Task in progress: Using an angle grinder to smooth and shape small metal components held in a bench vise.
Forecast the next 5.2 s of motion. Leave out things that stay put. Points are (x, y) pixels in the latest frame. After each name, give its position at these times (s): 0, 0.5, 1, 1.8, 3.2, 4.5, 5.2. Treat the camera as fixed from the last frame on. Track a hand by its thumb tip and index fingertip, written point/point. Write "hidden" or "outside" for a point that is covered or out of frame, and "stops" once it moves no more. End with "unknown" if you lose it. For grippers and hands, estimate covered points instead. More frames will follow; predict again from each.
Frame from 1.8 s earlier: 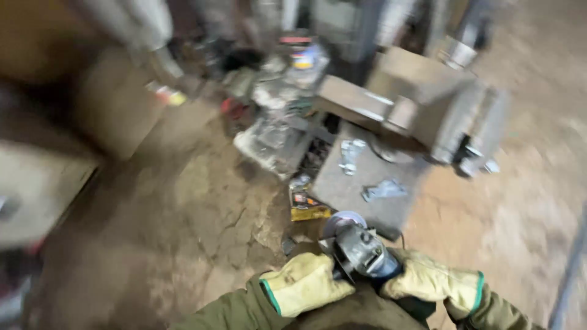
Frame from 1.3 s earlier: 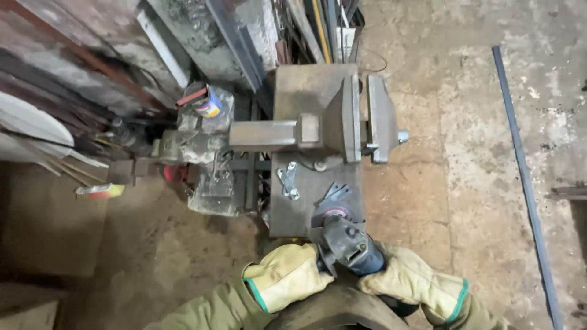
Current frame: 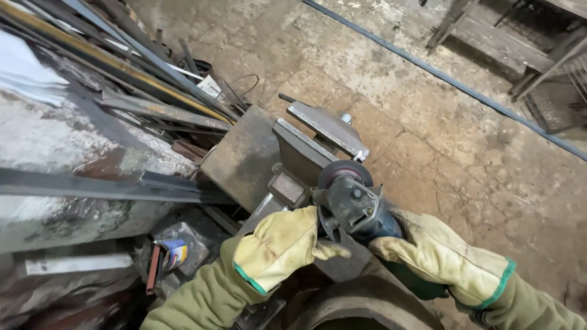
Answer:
angle grinder: (365, 215) (360, 212) (359, 210) (351, 210) (355, 206) stops
left hand: (300, 225)/(328, 234) (300, 215)/(321, 201) (321, 231)/(312, 213) (307, 224)/(309, 212) (320, 226)/(305, 211) (306, 217)/(311, 209) (315, 219)/(321, 202)
right hand: (372, 244)/(374, 222) (365, 242)/(371, 220) (363, 240)/(370, 212) (359, 243)/(362, 217) (366, 238)/(371, 209) (365, 239)/(370, 211) (366, 239)/(365, 205)

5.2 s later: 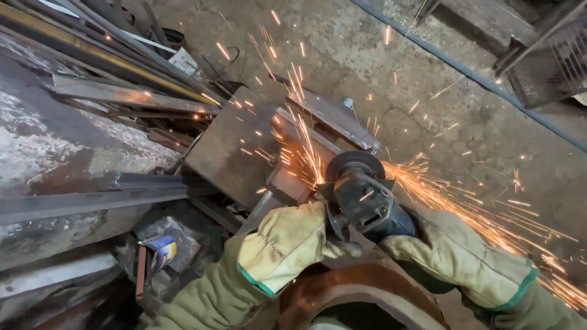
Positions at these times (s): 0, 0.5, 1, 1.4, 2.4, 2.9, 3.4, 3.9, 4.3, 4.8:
angle grinder: (374, 211) (376, 209) (377, 209) (372, 209) (392, 206) (363, 209) (365, 206) (400, 202) (375, 204) (363, 206)
left hand: (334, 231)/(342, 212) (323, 233)/(330, 210) (327, 238)/(331, 217) (351, 249)/(333, 210) (331, 231)/(326, 231) (341, 246)/(338, 207) (342, 246)/(331, 206) (343, 231)/(332, 234) (340, 241)/(324, 202) (346, 250)/(342, 206)
right hand: (385, 244)/(379, 204) (391, 245)/(384, 213) (387, 241)/(387, 199) (384, 244)/(385, 201) (424, 238)/(414, 222) (375, 244)/(378, 191) (380, 245)/(379, 190) (424, 225)/(412, 216) (389, 246)/(390, 208) (372, 248)/(378, 192)

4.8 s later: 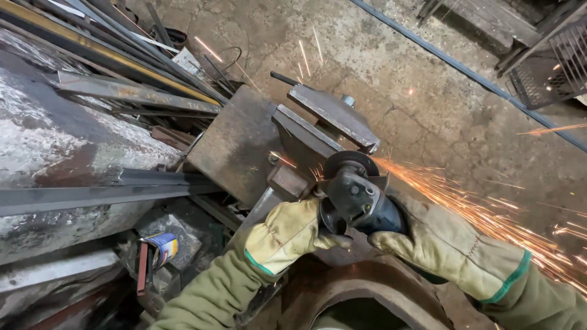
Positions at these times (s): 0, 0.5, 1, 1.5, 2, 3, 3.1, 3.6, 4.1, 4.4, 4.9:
angle grinder: (362, 202) (384, 205) (395, 205) (361, 202) (374, 205) (367, 202) (366, 203) (362, 205) (376, 234) (373, 236) (382, 185)
left hand: (345, 245)/(341, 201) (314, 235)/(343, 247) (366, 240)/(331, 228) (335, 242)/(331, 207) (338, 246)/(316, 223) (338, 241)/(343, 210) (343, 245)/(343, 206) (341, 244)/(334, 211) outside/(318, 261) outside (476, 240)/(445, 240)
right hand: (371, 243)/(377, 189) (405, 235)/(398, 225) (435, 242)/(417, 225) (369, 244)/(378, 189) (387, 244)/(386, 202) (377, 245)/(385, 191) (376, 247)/(383, 193) (370, 245)/(384, 201) (373, 283)/(364, 237) (337, 281)/(328, 250) (354, 238)/(336, 211)

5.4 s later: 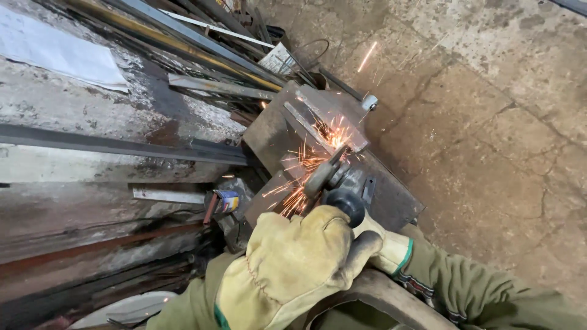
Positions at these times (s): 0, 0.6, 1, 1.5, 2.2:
angle grinder: (341, 189) (325, 196) (327, 190) (331, 186) (298, 219)
left hand: (376, 250)/(342, 236) (341, 253)/(310, 235) (343, 251)/(312, 236) (340, 245)/(309, 229) (318, 269)/(290, 259)
right hand: (333, 238)/(324, 207) (314, 238)/(310, 218) (312, 224)/(310, 213) (314, 214)/(310, 209) (312, 260)/(303, 245)

